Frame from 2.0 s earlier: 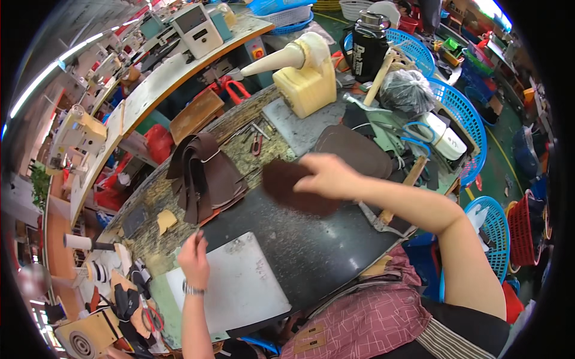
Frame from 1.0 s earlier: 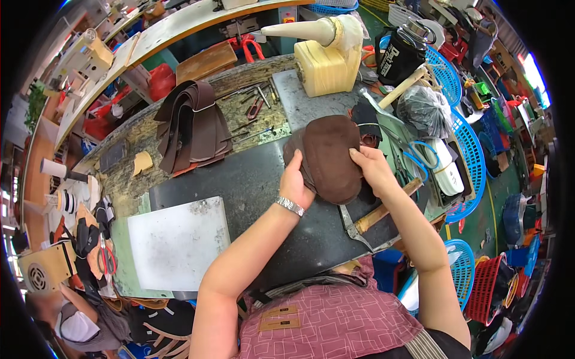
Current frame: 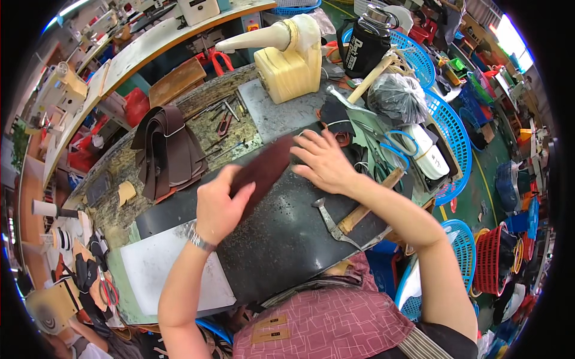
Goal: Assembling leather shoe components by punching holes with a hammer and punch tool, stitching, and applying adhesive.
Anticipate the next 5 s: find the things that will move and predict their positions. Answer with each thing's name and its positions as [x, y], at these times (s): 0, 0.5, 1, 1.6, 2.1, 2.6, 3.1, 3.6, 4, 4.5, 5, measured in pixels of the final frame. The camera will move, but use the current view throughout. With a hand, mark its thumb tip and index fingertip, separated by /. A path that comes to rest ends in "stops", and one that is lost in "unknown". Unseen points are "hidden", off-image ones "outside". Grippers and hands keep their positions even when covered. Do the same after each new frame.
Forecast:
stack of brown oval leather pieces: [262, 172] [262, 203] [256, 199] [256, 199] [256, 199] [256, 199] [256, 199] [256, 199] [256, 199] [256, 199] [253, 192]
yellowish plastic glue pot: [288, 68] [288, 68] [296, 69] [286, 92] [291, 92] [285, 88] stops
cream cone-shaped glue pot cap: [258, 39] [258, 39] [261, 42] [305, 110] [295, 88] [272, 37] [271, 45] stops
yellow glue brush: hidden hidden hidden hidden hidden [307, 110] [305, 109] [340, 92] [336, 84] [320, 94] [310, 94]
white rubber band: [321, 161] [332, 180] [339, 175] [347, 168] stops
left hand: [255, 189]/[247, 169] [252, 199]/[239, 175] [275, 58]/[271, 68] [298, 81]/[295, 58] [293, 62]/[296, 57] [254, 76]/[244, 66] [268, 244]/[273, 219] [271, 227]/[271, 214] [266, 235]/[269, 220] [269, 236]/[270, 218] [273, 200]/[273, 179]
right hand: [299, 170]/[296, 149] [332, 174]/[319, 158] [341, 190]/[328, 170] [318, 111]/[322, 84] [292, 75]/[298, 81] [266, 20]/[270, 23] [311, 114]/[307, 102] [343, 79]/[342, 84] [340, 76]/[337, 79] [316, 90]/[319, 81] [324, 82]/[321, 68]

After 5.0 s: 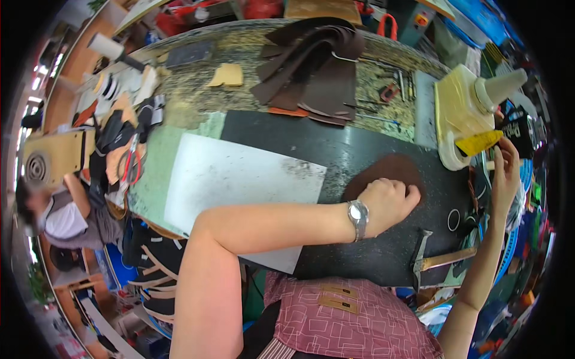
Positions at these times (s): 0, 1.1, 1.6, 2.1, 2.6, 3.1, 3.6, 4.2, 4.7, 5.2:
stack of brown oval leather pieces: [386, 180] [370, 204] stops
bundle of brown leather strips: [311, 68] [201, 10] [212, 77] [212, 71] stops
strip of clear plastic packets: hidden [278, 73] [287, 78] [417, 193] [419, 195] [419, 195] [429, 192] [419, 172] stops
left hand: [397, 200]/[410, 183] outside [211, 47]/[200, 34] [351, 179]/[355, 153] [377, 271]/[377, 260] [362, 249]/[352, 244] [421, 184]/[421, 159] [405, 286]/[404, 277] [412, 190]/[403, 188] [413, 238]/[426, 213]
right hand: [495, 148]/[499, 136] [323, 67]/[324, 62] [291, 82]/[291, 73] [419, 197]/[420, 190] [390, 263]/[400, 255] [427, 268]/[429, 260] [431, 207]/[441, 206] [422, 301]/[431, 291] [438, 255]/[446, 253] [430, 238]/[433, 233]

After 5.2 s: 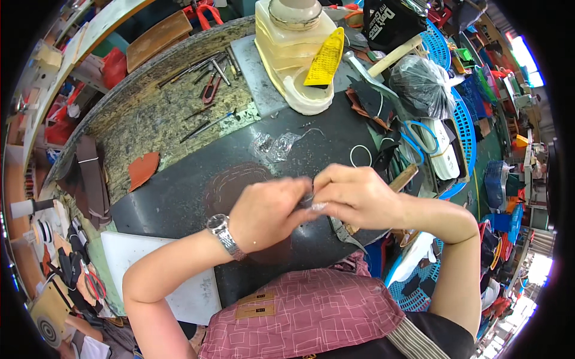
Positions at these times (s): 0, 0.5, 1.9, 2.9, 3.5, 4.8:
small clear plastic packet: [312, 205] [330, 295] [286, 284] stops
small metal emblem: hidden hidden hidden hidden [288, 314] [281, 299]
left hand: [308, 218]/[303, 186] [295, 298]/[289, 293] [298, 259]/[294, 240] [284, 310]/[286, 311] [290, 299]/[290, 305] [283, 311]/[284, 295]
right hand: [325, 210]/[327, 201] [345, 293]/[359, 273] [317, 192]/[312, 183] [291, 315]/[287, 312] [304, 311]/[295, 314] [298, 300]/[284, 302]

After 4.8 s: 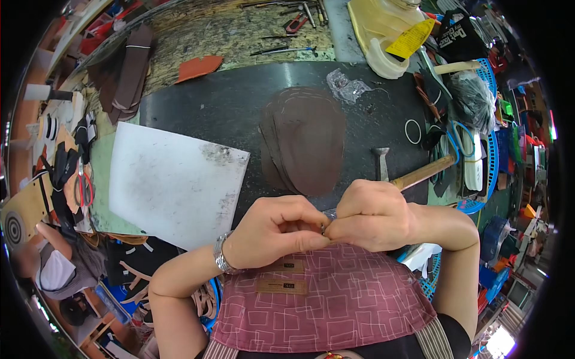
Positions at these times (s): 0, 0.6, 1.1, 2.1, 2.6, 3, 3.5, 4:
brown oval leather piece: [309, 144] [309, 144] [312, 146] [316, 184] [320, 187] [323, 192] [325, 195] [329, 218]
small metal emblem: [323, 231] [325, 229] [313, 177] [334, 181] [332, 168] [320, 173] [320, 173] hidden
left hand: [319, 248]/[325, 229] [321, 233]/[321, 226] [294, 133]/[285, 108] [320, 164]/[317, 174] [324, 171]/[318, 174] [314, 172]/[311, 163] [314, 179]/[310, 170] [308, 216]/[318, 197]
right hand: [342, 236]/[334, 229] [332, 233]/[333, 221] [317, 180]/[317, 173] [335, 191]/[339, 177] [330, 182]/[333, 160] [329, 180]/[327, 161] [328, 180]/[323, 165] [333, 224]/[335, 206]

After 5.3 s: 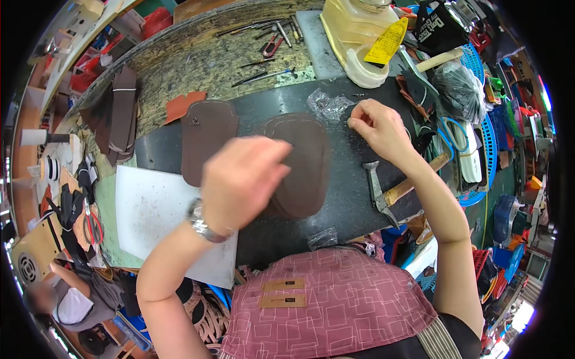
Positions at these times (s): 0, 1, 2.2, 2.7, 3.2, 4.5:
small metal emblem: hidden [351, 135] [352, 198] [357, 230] [324, 238] [334, 267]
left hand: [269, 167]/[271, 146] [347, 148]/[344, 138] [358, 215]/[347, 205] [350, 235]/[346, 231] [316, 230]/[313, 247] [326, 256]/[330, 255]
right hand: [353, 126]/[361, 120] [358, 128]/[356, 124] [352, 200]/[357, 189] [364, 224]/[359, 222] [329, 238]/[330, 231] [331, 268]/[338, 255]

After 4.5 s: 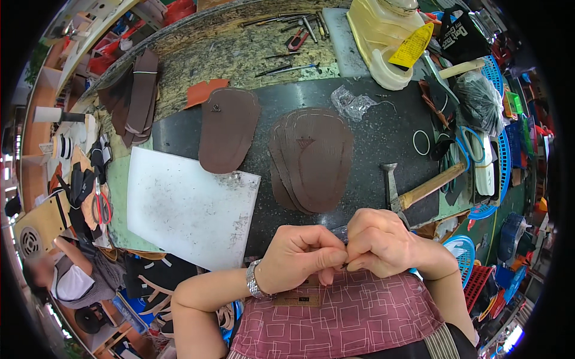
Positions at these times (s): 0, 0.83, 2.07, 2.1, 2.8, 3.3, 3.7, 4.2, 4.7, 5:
brown oval leather piece: [322, 162] [333, 193] [336, 220] [336, 219] [350, 227] [340, 228] [212, 132] stops
small metal emblem: [345, 265] [348, 191] [338, 211] [337, 210] hidden hidden hidden [203, 109] stops
left hand: [339, 253]/[342, 253] [329, 176]/[336, 161] [336, 219]/[327, 198] [336, 219]/[327, 198] [322, 218]/[339, 204] [329, 238]/[338, 224] [197, 103]/[192, 88] [372, 105]/[363, 94] [395, 95]/[379, 101] [393, 118]/[378, 121]
right hand: [342, 266]/[351, 253] [349, 198]/[354, 188] [338, 211]/[340, 166] [339, 213]/[337, 174] [354, 223]/[350, 214] [343, 234]/[349, 223] [385, 103]/[385, 93] [386, 100]/[391, 100] [395, 99]/[393, 101] [393, 114]/[383, 119]

